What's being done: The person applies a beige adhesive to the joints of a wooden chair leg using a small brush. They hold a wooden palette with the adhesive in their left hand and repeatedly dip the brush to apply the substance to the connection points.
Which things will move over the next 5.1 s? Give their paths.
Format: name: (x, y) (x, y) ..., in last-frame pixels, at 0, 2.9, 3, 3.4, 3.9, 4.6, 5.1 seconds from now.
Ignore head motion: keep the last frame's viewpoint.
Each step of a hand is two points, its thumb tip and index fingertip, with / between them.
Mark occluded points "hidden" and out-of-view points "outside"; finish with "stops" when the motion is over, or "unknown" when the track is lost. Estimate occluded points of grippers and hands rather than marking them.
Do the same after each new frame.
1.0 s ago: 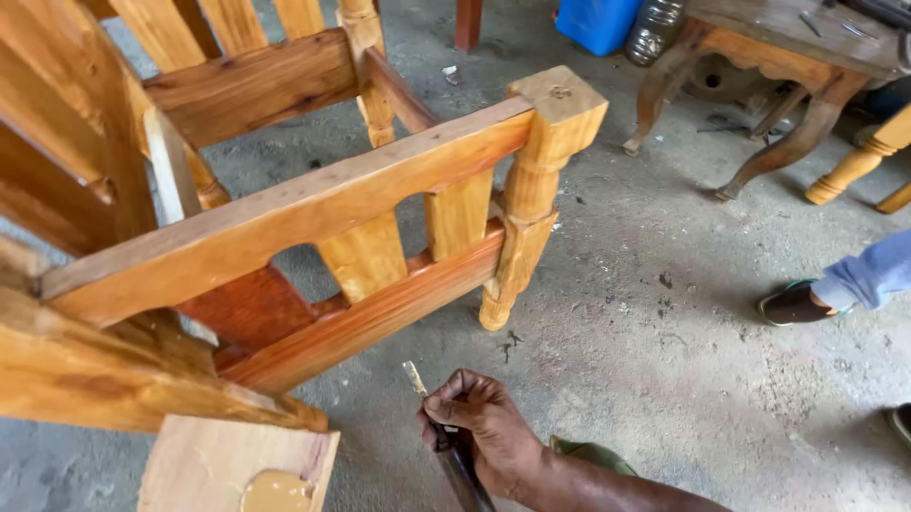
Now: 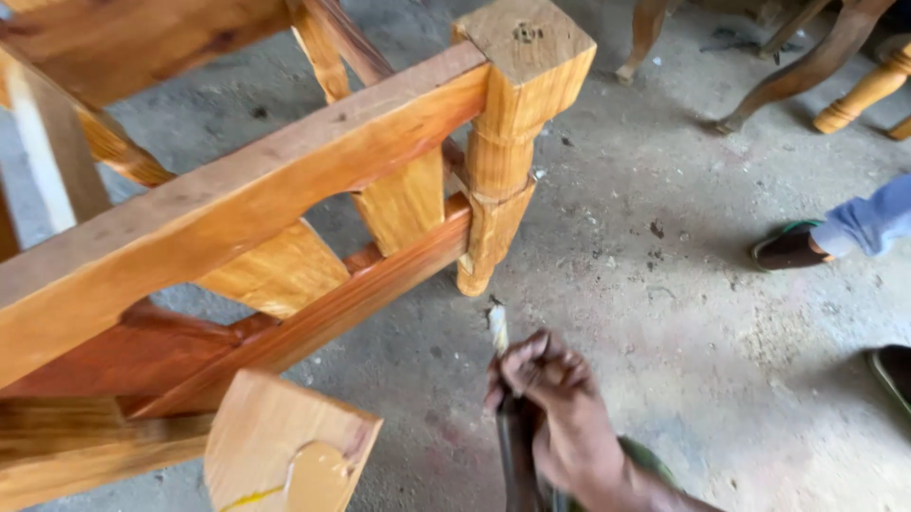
wooden chair frame: (270, 192) (163, 303) (177, 329) (235, 372) (319, 374) outside outside
narrow dark-handled applicator tool: (512, 405) hidden hidden hidden (442, 351) (487, 409) (490, 499)
right hand: (513, 364)/(516, 366) (372, 191)/(371, 187) (364, 226)/(354, 209) (410, 258)/(409, 241) (434, 343)/(430, 341) (465, 376)/(464, 372) (457, 479)/(456, 479)

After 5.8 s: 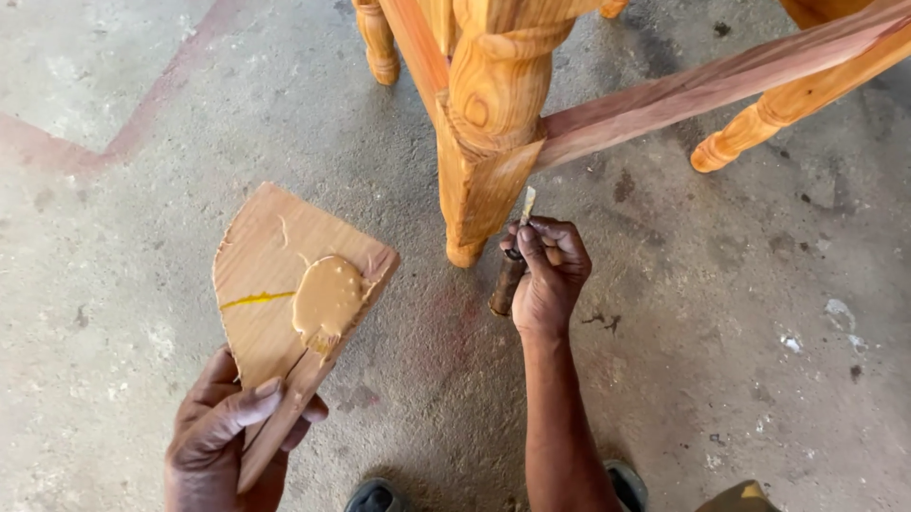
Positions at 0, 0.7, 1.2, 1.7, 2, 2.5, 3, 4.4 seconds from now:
wooden chair frame: (512, 71) (512, 71) (512, 71) (512, 71) (512, 71) (512, 71) (512, 71) outside
wooden palette with beige adhesive: (299, 299) (331, 282) (324, 279) (327, 282) (331, 287) (329, 284) (286, 271) outside
narrow dark-handled applicator tool: (514, 256) (445, 317) (456, 312) (488, 320) (485, 331) (487, 339) (538, 276) (404, 18)
left hand: (266, 395)/(278, 331) (305, 363)/(317, 315) (292, 361)/(311, 314) (311, 375)/(312, 317) (316, 377)/(315, 313) (319, 376)/(316, 316) (271, 348)/(280, 309) outside
right hand: (525, 229)/(529, 225) (428, 323)/(435, 313) (443, 316)/(444, 311) (459, 315)/(460, 302) (457, 323)/(455, 312) (455, 337)/(453, 327) (581, 249)/(572, 240) outside

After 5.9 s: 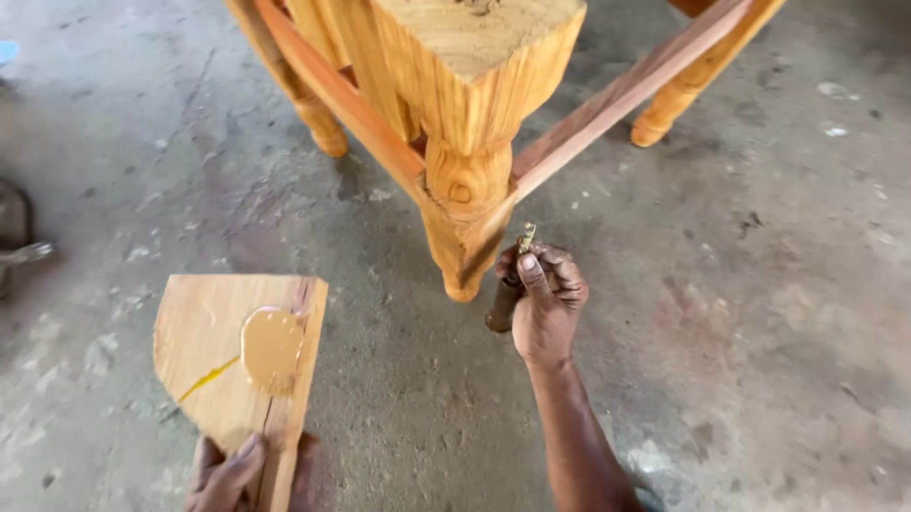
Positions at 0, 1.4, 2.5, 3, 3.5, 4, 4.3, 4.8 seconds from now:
wooden palette with beige adhesive: (242, 363) (281, 385) (283, 387) (282, 380) (282, 376) (288, 376) (290, 378) (359, 342)
narrow dark-handled applicator tool: (514, 277) (535, 277) (551, 272) (557, 273) (565, 275) (564, 274) (557, 279) (475, 345)
left hand: (246, 454)/(240, 410) (291, 465)/(279, 421) (290, 461)/(286, 419) (289, 461)/(287, 418) (289, 457)/(285, 415) (294, 452)/(287, 411) (291, 462)/(283, 422) (350, 412)/(346, 379)
right hand: (529, 267)/(531, 258) (541, 268)/(546, 260) (539, 265)/(544, 261) (541, 261)/(544, 260) (548, 262)/(548, 255) (549, 261)/(550, 254) (541, 270)/(541, 266) (456, 348)/(458, 338)

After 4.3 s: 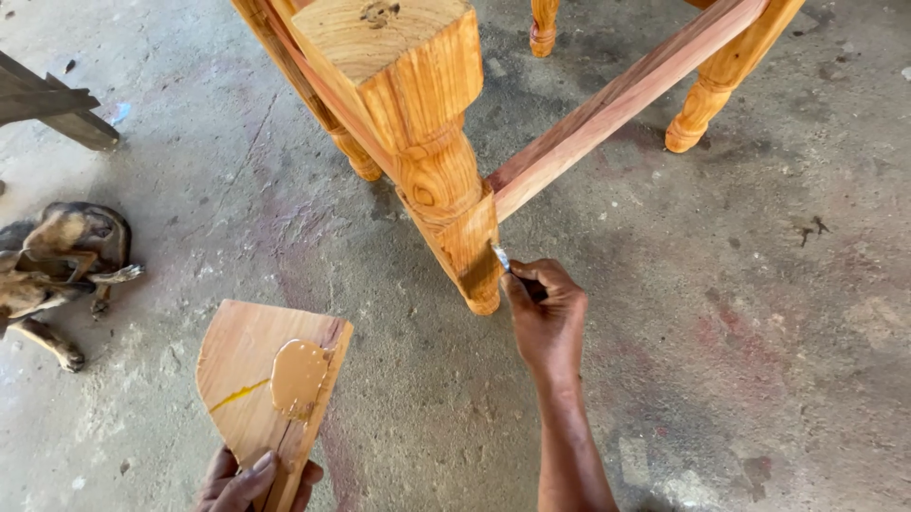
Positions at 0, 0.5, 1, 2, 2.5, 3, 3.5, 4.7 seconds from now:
wooden palette with beige adhesive: (273, 383) (300, 352) (303, 355) (282, 351) (291, 354) (292, 355) (290, 366) (295, 379)
narrow dark-handled applicator tool: (527, 284) (419, 356) (406, 367) (425, 369) (421, 371) (422, 377) (441, 392) (499, 278)
left hand: (266, 463)/(269, 424) (281, 421)/(292, 387) (286, 423)/(294, 403) (281, 440)/(274, 381) (286, 437)/(289, 386) (285, 436)/(288, 390) (272, 436)/(282, 395) (283, 454)/(293, 416)
right hand: (511, 275)/(509, 271) (402, 358)/(400, 348) (379, 365)/(383, 364) (394, 360)/(388, 349) (391, 358)/(387, 348) (389, 366)/(383, 358) (410, 384)/(405, 384) (509, 260)/(510, 255)

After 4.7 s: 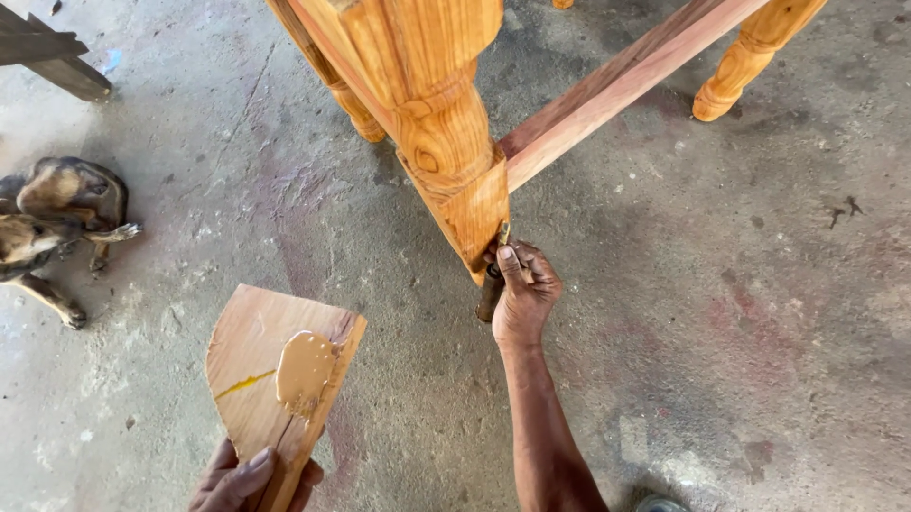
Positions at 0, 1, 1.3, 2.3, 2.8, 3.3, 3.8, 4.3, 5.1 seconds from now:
wooden palette with beige adhesive: (279, 375) (277, 376) (275, 375) (289, 348) (258, 343) (262, 341) (277, 333) (292, 363) (293, 368)
narrow dark-handled applicator tool: (494, 273) (512, 260) (511, 261) (491, 282) (412, 350) (393, 365) (415, 364) (503, 272) (496, 266)
left hand: (264, 456)/(279, 412) (262, 461)/(268, 418) (263, 458)/(270, 416) (270, 424)/(276, 385) (253, 424)/(261, 374) (256, 423)/(266, 378) (263, 410)/(274, 368) (270, 445)/(280, 406) (274, 441)/(289, 409)
right hand: (505, 253)/(507, 248) (499, 248)/(498, 246) (497, 250)/(498, 250) (487, 263)/(486, 258) (371, 339)/(369, 328) (355, 355)/(349, 342) (374, 364)/(371, 354) (510, 246)/(510, 242) (503, 245)/(506, 242)

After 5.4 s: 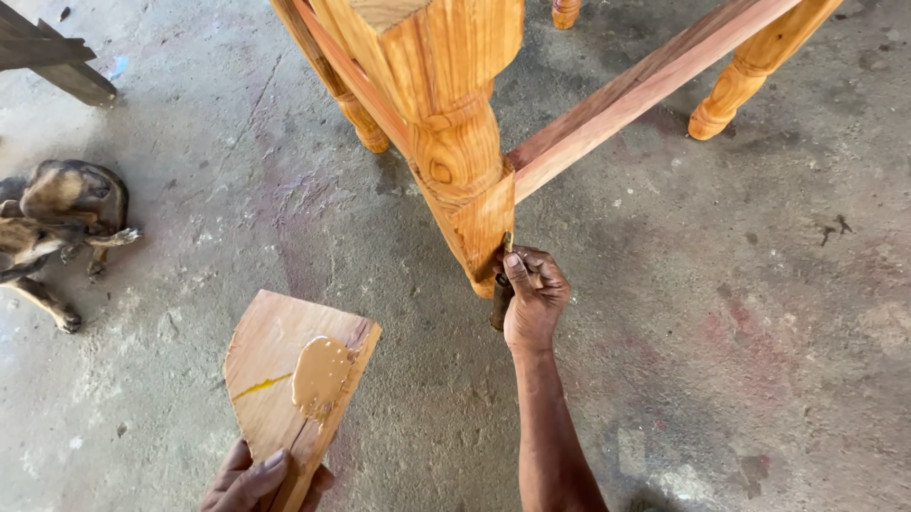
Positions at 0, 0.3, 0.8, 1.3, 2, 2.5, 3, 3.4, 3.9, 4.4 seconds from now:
wooden palette with beige adhesive: (296, 378) (296, 377) (293, 377) (292, 377) (287, 373) (289, 374) (290, 369) (294, 365) (297, 339) (287, 348)
narrow dark-handled applicator tool: (504, 282) (505, 278) (523, 266) (523, 267) (521, 264) (521, 267) (523, 264) (525, 266) (434, 339) (419, 348)
left hand: (278, 453)/(291, 422) (278, 452)/(288, 423) (275, 456)/(289, 426) (277, 452)/(288, 422) (272, 450)/(283, 420) (274, 450)/(283, 418) (272, 446)/(284, 412) (274, 440)/(277, 407) (279, 402)/(292, 369) (271, 413)/(288, 386)
right hand: (512, 259)/(513, 257) (511, 259)/(512, 257) (507, 256)/(510, 259) (507, 256)/(509, 258) (504, 254)/(505, 257) (504, 256)/(505, 260) (508, 254)/(509, 261) (510, 259)/(512, 266) (407, 336)/(409, 326) (388, 341)/(393, 338)

